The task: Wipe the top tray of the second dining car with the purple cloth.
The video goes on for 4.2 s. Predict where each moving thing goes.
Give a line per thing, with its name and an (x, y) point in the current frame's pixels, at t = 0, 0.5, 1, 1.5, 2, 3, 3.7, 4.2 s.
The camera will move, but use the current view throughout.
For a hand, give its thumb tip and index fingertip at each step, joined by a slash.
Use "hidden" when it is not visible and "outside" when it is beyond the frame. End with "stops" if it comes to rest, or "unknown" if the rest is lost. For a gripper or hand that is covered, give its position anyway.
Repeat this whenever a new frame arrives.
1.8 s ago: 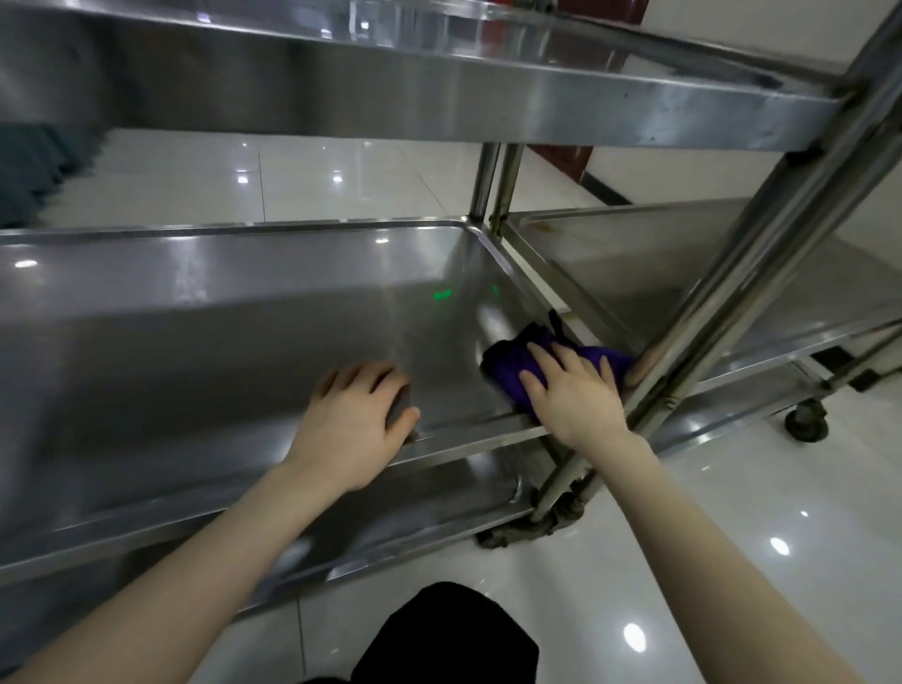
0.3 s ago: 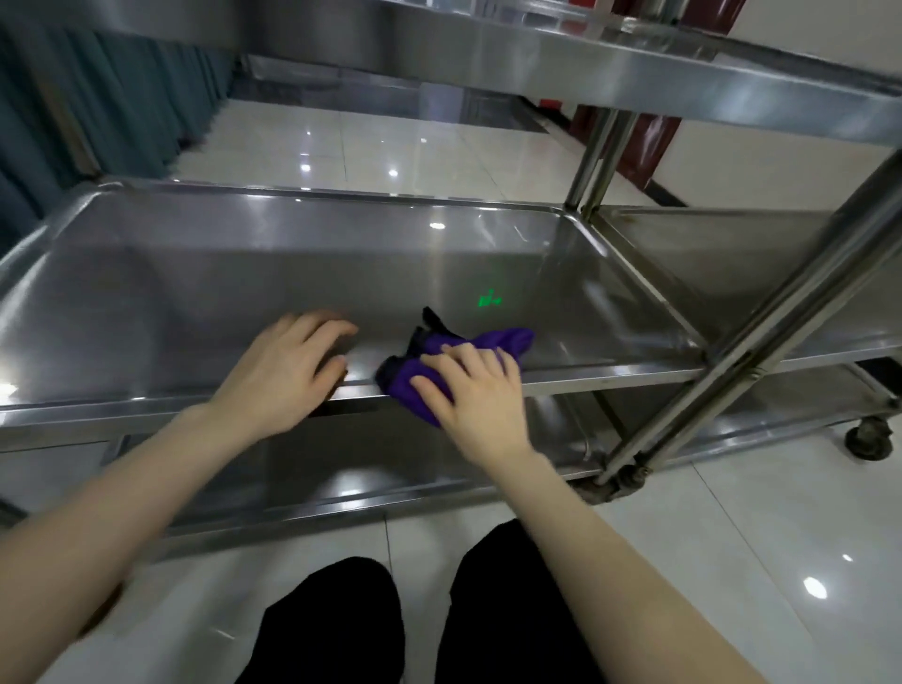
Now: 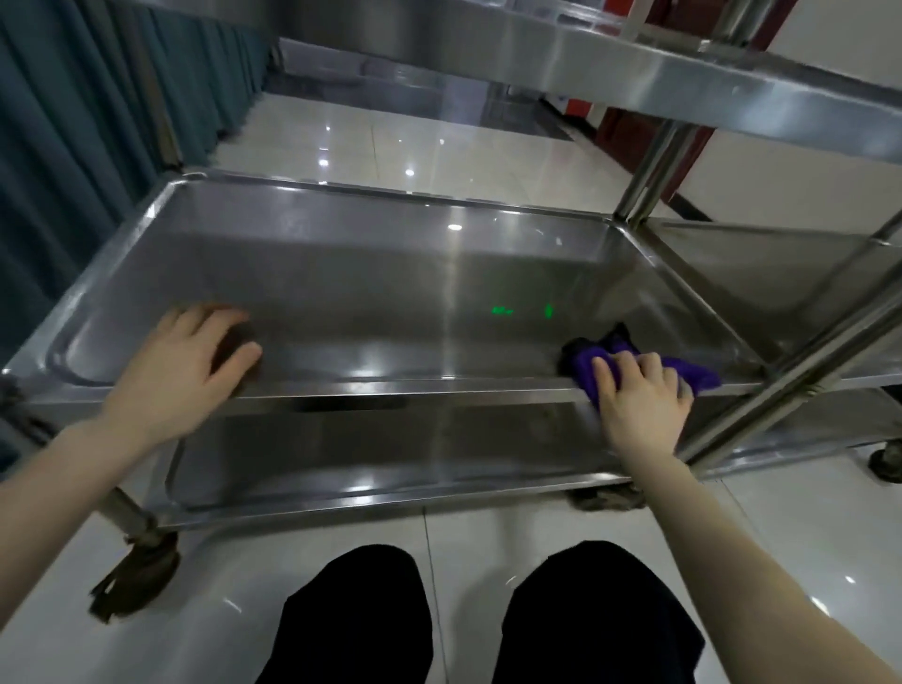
purple cloth: (623, 362) (451, 362) (219, 359) (177, 339) (427, 295) (326, 308) (502, 320) (578, 311)
left hand: (256, 346)/(244, 327) (162, 349)/(161, 318) (115, 326)/(126, 299) (75, 301)/(107, 279) (127, 312)/(123, 282) (224, 341)/(209, 299) (436, 341)/(421, 310) (540, 341)/(507, 313)
right hand: (602, 366)/(615, 367) (429, 376)/(449, 366) (175, 389)/(209, 374) (121, 377)/(141, 352) (399, 293)/(413, 277) (305, 334)/(301, 304) (490, 339)/(484, 310) (563, 326)/(558, 300)

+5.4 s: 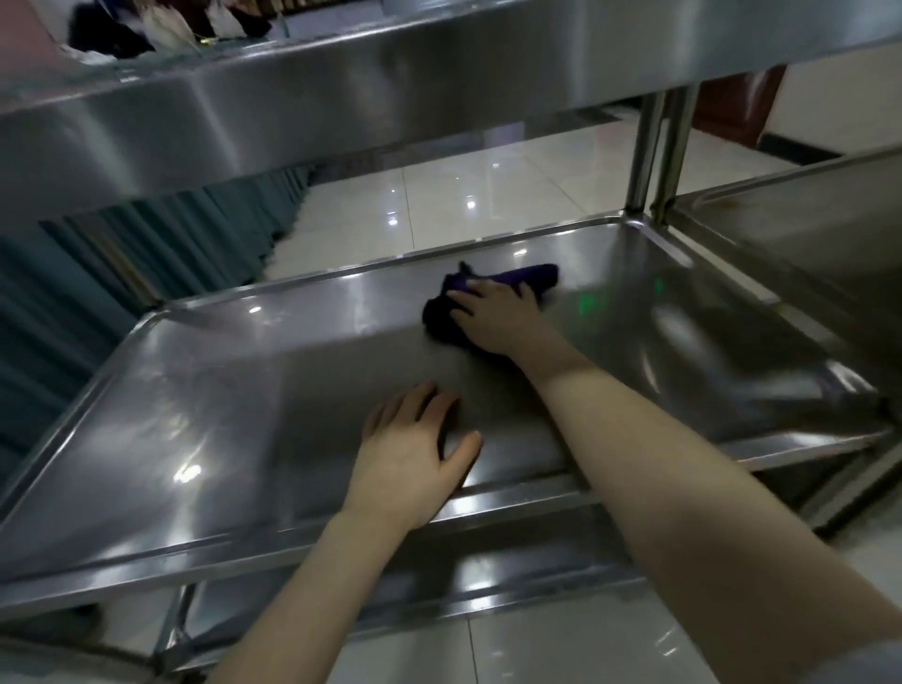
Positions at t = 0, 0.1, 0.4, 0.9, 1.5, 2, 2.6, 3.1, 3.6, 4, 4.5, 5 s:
purple cloth: (482, 293) (410, 321) (672, 305) (597, 409) (345, 569) (334, 605) (357, 501) (325, 495) (288, 511) (226, 589) (211, 594) (284, 570)
left hand: (476, 435)/(455, 395) (471, 432)/(454, 394) (467, 434)/(448, 413) (383, 493)/(392, 459) (261, 673)/(276, 626) (227, 683)/(221, 638) (230, 674)/(223, 646) (225, 677)/(224, 649) outside/(196, 661) outside/(187, 676) outside/(185, 680) (227, 664)/(224, 651)
right hand: (458, 308)/(452, 291) (394, 343)/(385, 325) (634, 309)/(637, 288) (570, 425)/(572, 384) (324, 614)/(332, 562) (336, 614)/(344, 589) (338, 517)/(344, 488) (301, 514)/(307, 486) (268, 529)/(269, 503) (218, 624)/(208, 598) (198, 640)/(190, 611) (268, 606)/(267, 575)

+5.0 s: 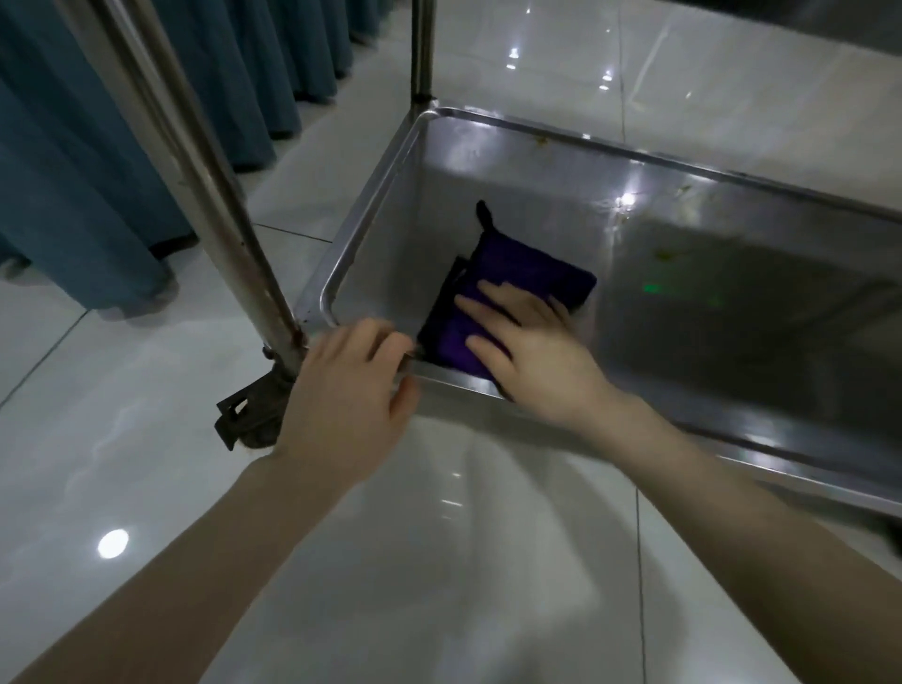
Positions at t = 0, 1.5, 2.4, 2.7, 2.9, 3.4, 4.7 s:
purple cloth: (503, 296) (705, 293) (798, 426) (826, 334) outside outside outside
left hand: (406, 374)/(399, 358) (531, 359)/(541, 328) (558, 364)/(546, 333) (636, 382)/(607, 324) (741, 414)/(734, 371) (775, 438)/(768, 392) (851, 442)/(851, 396)
right hand: (474, 331)/(464, 296) (662, 286)/(678, 264) (764, 438)/(755, 388) (781, 331)/(782, 301) (866, 487)/(849, 432) (886, 420)/(875, 380) outside

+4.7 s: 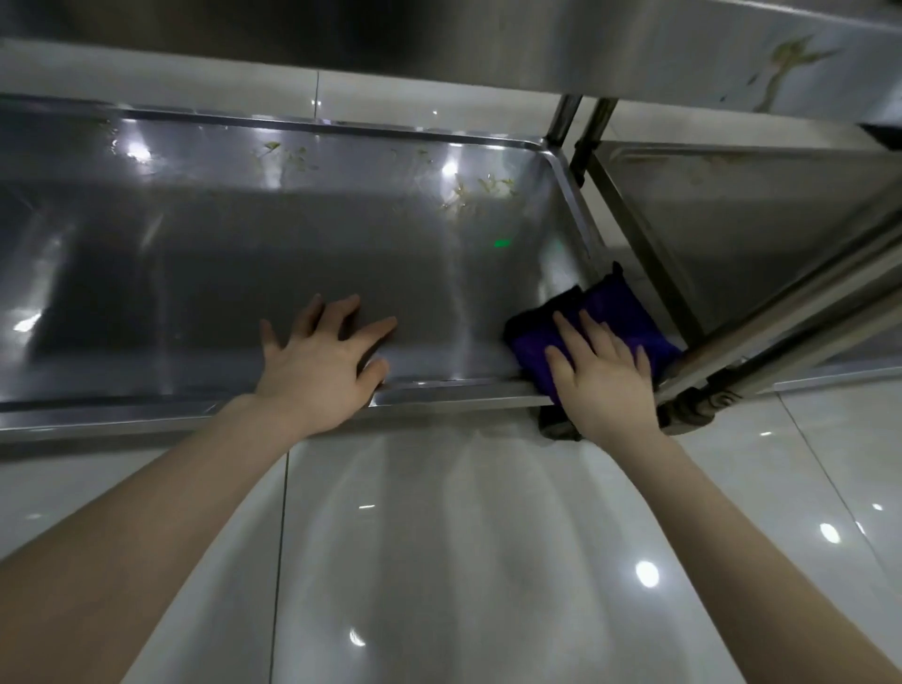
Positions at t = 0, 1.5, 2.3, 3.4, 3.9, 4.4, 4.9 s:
purple cloth: (589, 333) (591, 311) (571, 376) outside (121, 383) outside (258, 302)
left hand: (384, 356)/(390, 313) (216, 411)/(244, 358) (81, 483)/(110, 409) outside outside outside outside
right hand: (555, 350)/(565, 312) (548, 314)/(566, 285) (531, 385)/(555, 369) outside (40, 415)/(145, 378) outside (211, 303)/(250, 270)

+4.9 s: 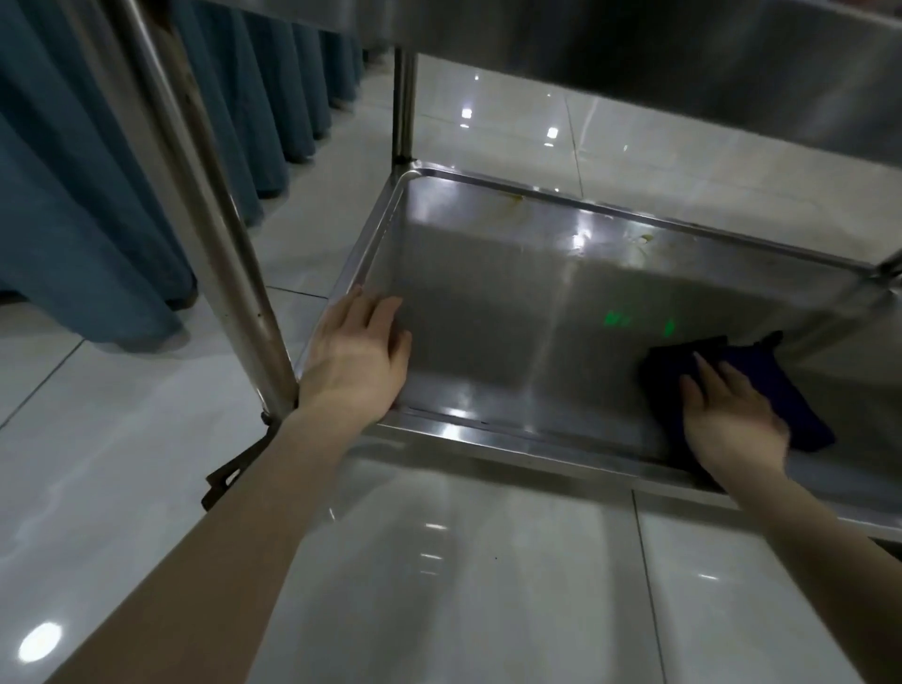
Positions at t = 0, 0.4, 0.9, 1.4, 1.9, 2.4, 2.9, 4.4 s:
purple cloth: (730, 392) (419, 267) (666, 345) (593, 298) (682, 349) outside (885, 476) hidden
left hand: (398, 333)/(388, 304) (380, 304)/(374, 266) (406, 323)/(395, 281) (410, 326)/(398, 296) (551, 348)/(522, 328) (647, 398)/(629, 361) (662, 412)/(630, 397) unknown
right hand: (684, 383)/(697, 357) (376, 298)/(371, 263) (629, 326)/(641, 315) (570, 299)/(571, 280) (652, 360)/(647, 331) outside (837, 498)/(827, 460) unknown

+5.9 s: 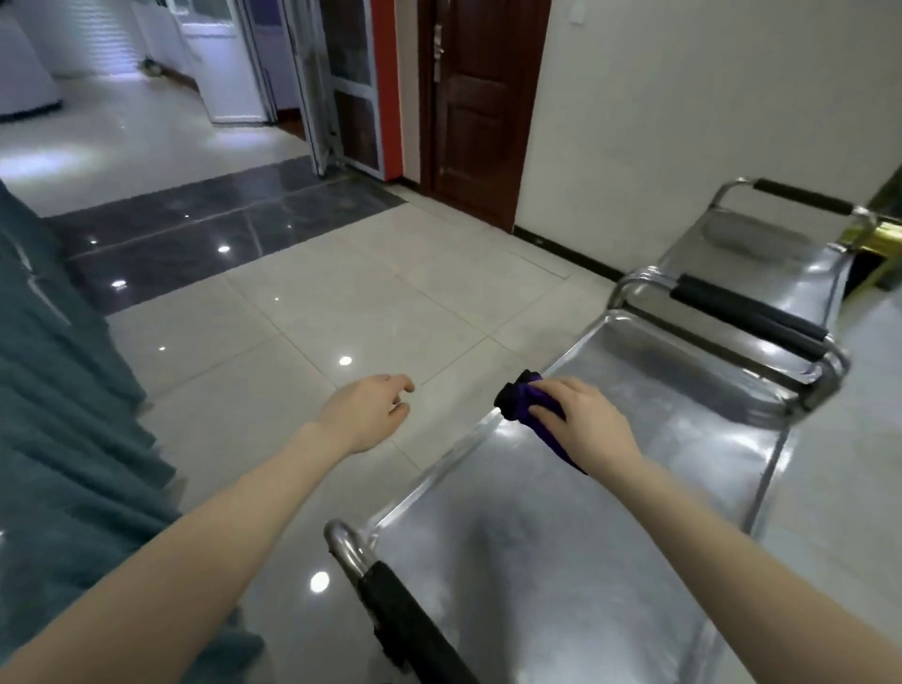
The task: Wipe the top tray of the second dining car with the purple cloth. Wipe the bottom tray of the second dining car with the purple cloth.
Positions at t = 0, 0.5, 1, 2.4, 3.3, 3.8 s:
purple cloth: (533, 406) (498, 359) (473, 319) (526, 321) (495, 433) (508, 494)
left hand: (402, 400)/(410, 388) (405, 338)/(417, 337) (414, 281)/(427, 283) (562, 290)/(571, 300) (527, 401)/(536, 409) (524, 447)/(541, 451)
right hand: (534, 405)/(528, 388) (496, 356)/(506, 349) (471, 316)/(482, 312) (523, 315)/(535, 328) (493, 431)/(503, 441) (503, 480)/(512, 489)

